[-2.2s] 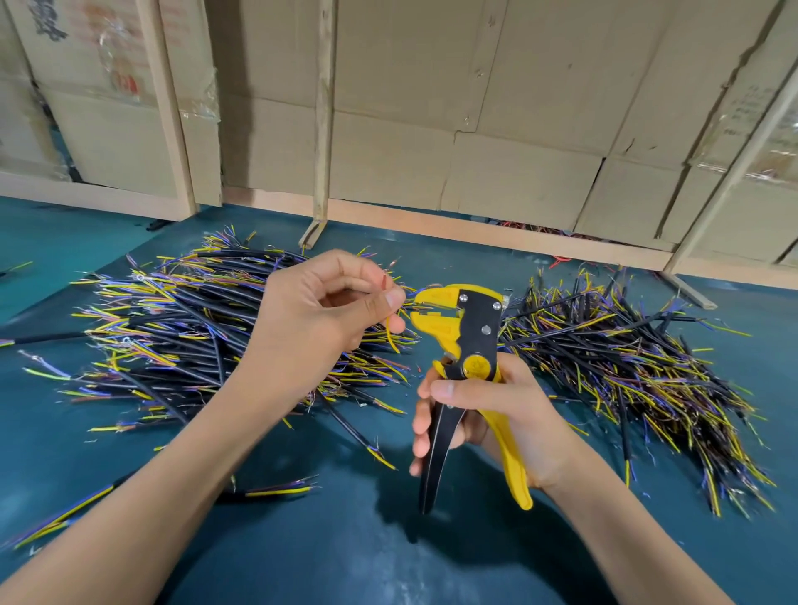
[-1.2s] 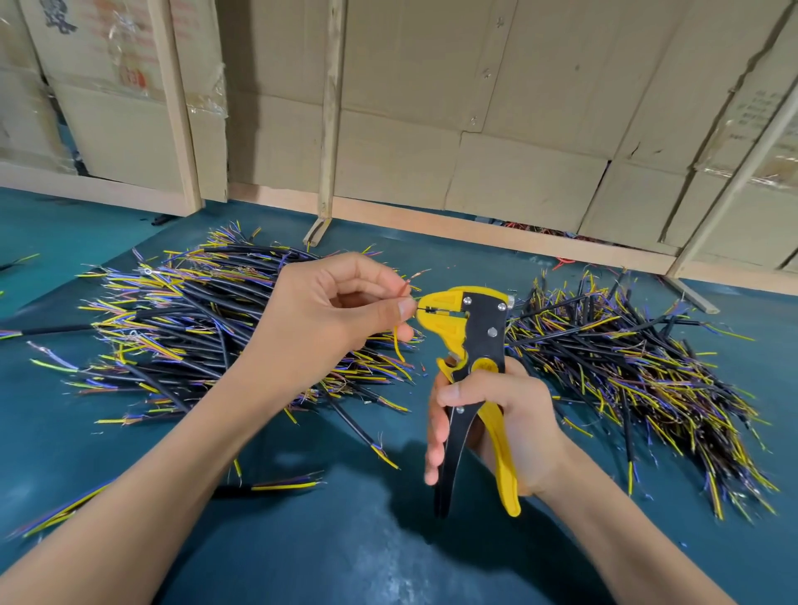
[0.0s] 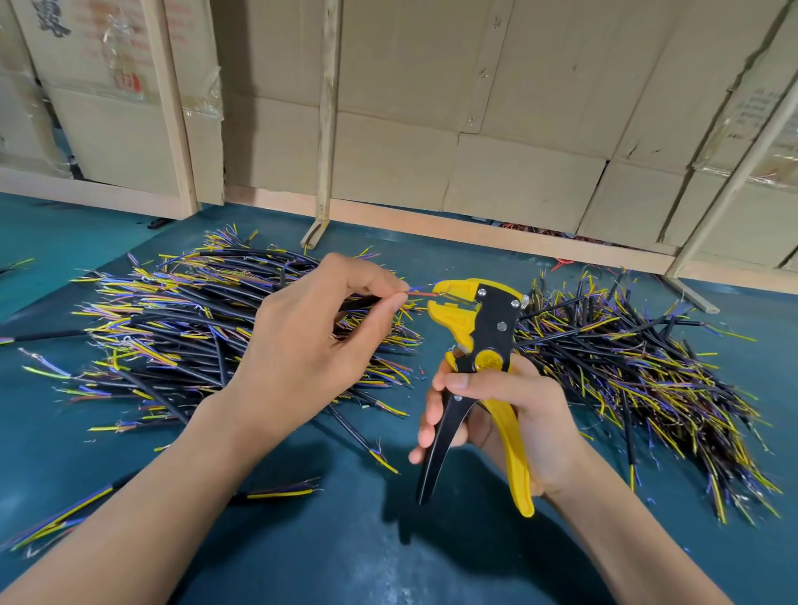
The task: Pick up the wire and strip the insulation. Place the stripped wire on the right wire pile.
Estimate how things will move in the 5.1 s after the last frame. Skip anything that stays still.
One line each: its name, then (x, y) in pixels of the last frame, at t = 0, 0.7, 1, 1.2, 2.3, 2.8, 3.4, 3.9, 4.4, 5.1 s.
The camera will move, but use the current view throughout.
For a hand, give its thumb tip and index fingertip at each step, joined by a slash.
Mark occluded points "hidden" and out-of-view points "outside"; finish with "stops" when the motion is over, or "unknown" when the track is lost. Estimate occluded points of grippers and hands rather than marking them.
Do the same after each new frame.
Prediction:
yellow and black wire stripper: (487, 362) (480, 370) (484, 369) (510, 354) (566, 323) (558, 325) (548, 327) (492, 358) (507, 350) (514, 344)
short black wire with colored cores: (354, 303) (362, 316) (361, 316) (373, 307) (491, 271) hidden hidden hidden hidden hidden
short black wire with colored cores: hidden hidden hidden hidden hidden hidden (408, 310) (412, 340) (401, 291) (379, 291)
left hand: (395, 291)/(383, 276) (395, 305)/(390, 295) (395, 309)/(393, 292) (390, 310)/(394, 278) (394, 314)/(402, 311) (389, 388)/(388, 385) (379, 262)/(371, 256) (392, 287)/(390, 268) (410, 310)/(406, 305) (418, 325)/(423, 305)
right hand: (437, 389)/(428, 393) (431, 405)/(429, 408) (446, 406)/(445, 408) (477, 385)/(469, 386) (488, 333)/(517, 327) unknown

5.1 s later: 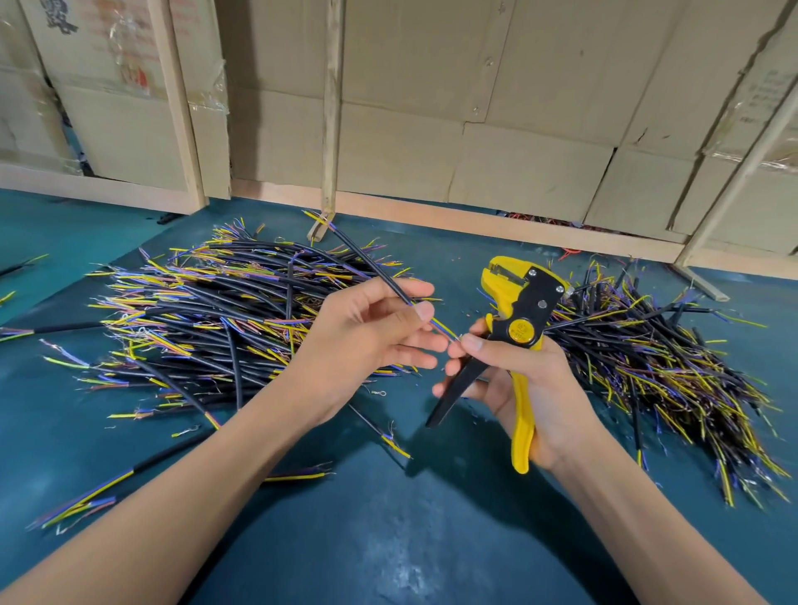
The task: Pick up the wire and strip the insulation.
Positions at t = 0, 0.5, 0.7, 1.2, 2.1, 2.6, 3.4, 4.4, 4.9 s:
yellow and black wire stripper: (521, 331) (536, 331) (548, 255) (477, 277) (495, 344) (475, 354) (522, 337) (489, 362) (475, 367)
short black wire with colored cores: (387, 279) (409, 289) (411, 213) hidden hidden hidden hidden hidden hidden
short black wire with colored cores: (355, 410) (372, 424) (377, 413) (431, 358) (394, 326) (399, 272) (397, 307) (363, 275) (343, 256)
left hand: (426, 313)/(430, 293) (388, 446)/(408, 425) (404, 423)/(427, 405) (455, 357)/(476, 338) (387, 275)/(397, 256) (419, 295)/(420, 273) (429, 360)/(434, 341) (404, 313)/(412, 299) (387, 278)/(391, 269)
right hand: (457, 348)/(461, 338) (473, 339)/(493, 328) (479, 268)/(497, 256) (440, 275)/(452, 279) (433, 354)/(437, 362) (400, 386)/(420, 368) (452, 352)/(470, 337) (433, 395)/(454, 405) (421, 380)/(423, 394)

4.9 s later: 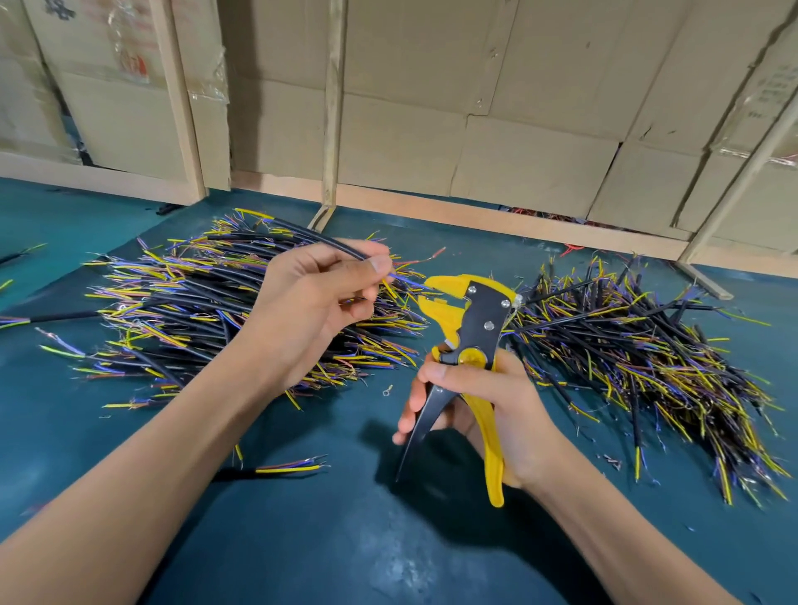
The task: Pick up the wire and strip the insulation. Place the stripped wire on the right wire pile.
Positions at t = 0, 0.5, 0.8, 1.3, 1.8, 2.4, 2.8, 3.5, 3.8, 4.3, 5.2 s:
yellow and black wire stripper: (473, 361) (477, 361) (486, 356) (562, 334) (536, 334) (531, 329) (527, 326) (520, 330) (501, 336) (496, 349) (487, 348)
short black wire with colored cores: (339, 246) (349, 251) (349, 251) (426, 234) hidden hidden hidden hidden hidden hidden hidden
short black wire with colored cores: hidden hidden hidden hidden (389, 340) (406, 325) (417, 389) (383, 332) (357, 290) (361, 290) (357, 303)
left hand: (385, 270)/(389, 261) (406, 286)/(406, 279) (401, 282)/(399, 291) (433, 256)/(422, 268) (388, 363)/(400, 345) (424, 264)/(422, 250) (458, 327)/(455, 333) (434, 299)/(436, 294) (405, 268)/(406, 262) (411, 280)/(414, 276) (389, 276)/(395, 264)
right hand: (418, 373)/(420, 387) (426, 381)/(431, 397) (440, 371)/(442, 384) (531, 301)/(519, 321) (509, 309)/(493, 343) (474, 317)/(465, 323) (463, 325)/(458, 332) (465, 322)/(464, 327) (465, 328)/(441, 347) (454, 359)/(436, 377) (446, 357)/(427, 379)

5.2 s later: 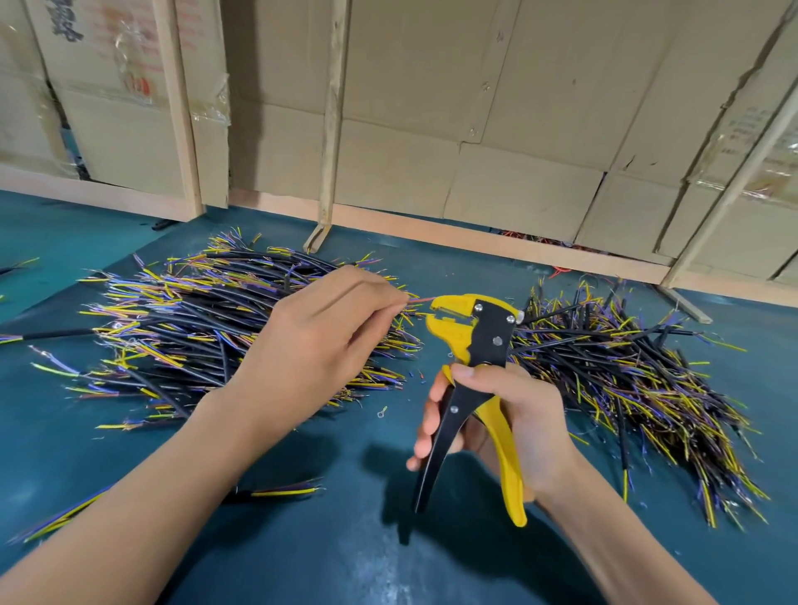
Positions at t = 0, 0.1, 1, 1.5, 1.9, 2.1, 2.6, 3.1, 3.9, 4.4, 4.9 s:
yellow and black wire stripper: (483, 374) (480, 376) (478, 381) (481, 380) (592, 345) (619, 356) (516, 355) (510, 358) (483, 371) (562, 342) (545, 346)
short black wire with colored cores: (357, 327) (357, 327) (359, 330) (364, 331) (517, 274) hidden hidden hidden hidden hidden hidden
short black wire with ring terminal: hidden hidden hidden hidden hidden hidden (352, 319) (379, 316) (391, 283) (432, 387) (422, 417)
left hand: (388, 301)/(394, 290) (386, 303)/(395, 291) (388, 309)/(401, 299) (398, 316)/(405, 298) (346, 276)/(333, 226) (328, 283)/(329, 260) (341, 323)/(357, 312) (391, 303)/(395, 316) (404, 300)/(403, 280) (437, 399)/(451, 378) (466, 379)/(462, 386)
right hand: (443, 382)/(424, 403) (441, 381)/(421, 405) (439, 387)/(421, 407) (446, 397)/(431, 415) (580, 320)/(565, 340) (617, 322)/(596, 323) (476, 341)/(466, 365) (457, 351)/(459, 360) (412, 390)/(421, 375) (486, 336)/(506, 326) (470, 345)/(493, 330)

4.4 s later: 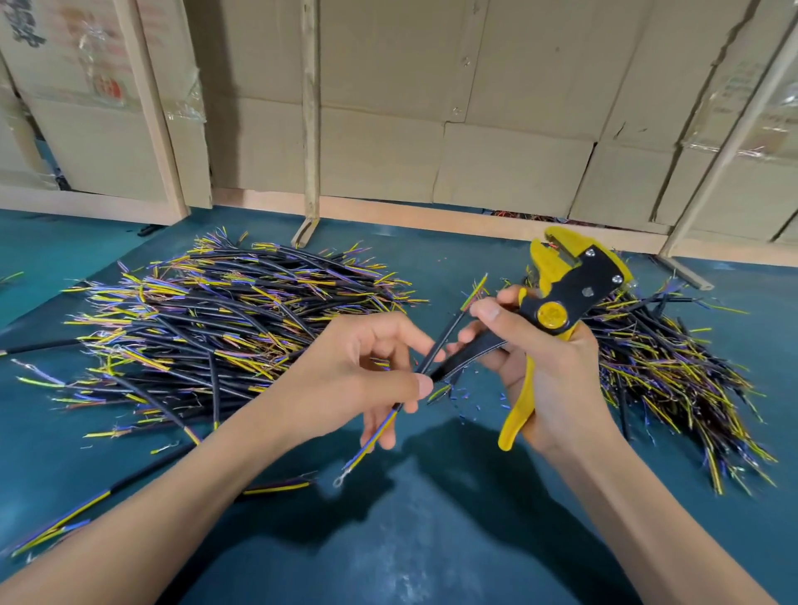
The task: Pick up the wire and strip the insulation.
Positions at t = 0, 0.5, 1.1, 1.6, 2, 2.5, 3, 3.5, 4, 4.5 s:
yellow and black wire stripper: (551, 316) (534, 321) (512, 332) (503, 343) (511, 349) (519, 338) (513, 334) (515, 337) (476, 352) (437, 364)
short black wire with ring terminal: (420, 372) (412, 402) (372, 402) (376, 409) (378, 404) (382, 401) (382, 391) (370, 379) (341, 372) (332, 333)
left hand: (427, 383)/(438, 361) (454, 360)/(451, 368) (424, 321)/(433, 331) (399, 319)/(406, 328) (405, 314)/(410, 327) (426, 332)/(427, 347) (416, 305)/(413, 322) (400, 289)/(403, 306) (373, 272)/(370, 305) (359, 282)/(362, 291)
right hand: (473, 316)/(493, 304) (457, 326)/(480, 309) (440, 342)/(457, 325) (428, 350)/(449, 338) (439, 342)/(462, 337) (446, 335)/(470, 327) (446, 342)/(464, 315) (448, 330)/(466, 320) (432, 360)/(422, 369) (401, 338)/(398, 372)

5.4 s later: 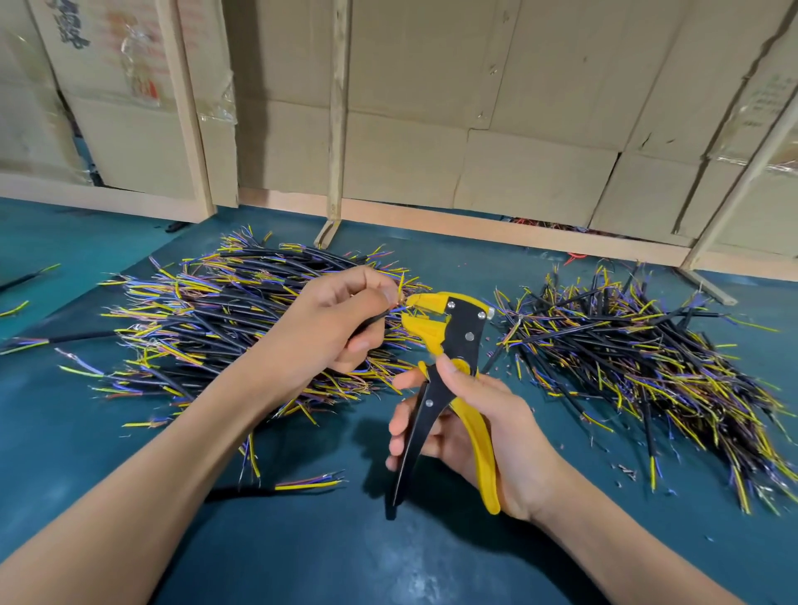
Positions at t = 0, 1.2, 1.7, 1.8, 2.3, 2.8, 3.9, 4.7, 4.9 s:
yellow and black wire stripper: (454, 372) (465, 366) (470, 369) (470, 369) (475, 365) (475, 371) (523, 346) (486, 367) (485, 369)
short black wire with ring terminal: (350, 342) (349, 369) (347, 369) (346, 370) (354, 366) (346, 360) (380, 347) (372, 314) (369, 319)
left hand: (390, 295)/(394, 308) (401, 295)/(396, 312) (402, 296)/(407, 305) (402, 297)/(406, 305) (411, 292)/(408, 302) (416, 305)/(417, 320) (419, 296)/(434, 297) (413, 282)/(408, 265) (418, 285)/(414, 267)
right hand: (427, 359)/(385, 389) (430, 365)/(416, 394) (434, 368)/(423, 405) (434, 369)/(423, 406) (438, 363)/(419, 396) (439, 364)/(416, 395) (466, 339)/(458, 360) (446, 368)/(440, 377) (445, 372)/(436, 381)

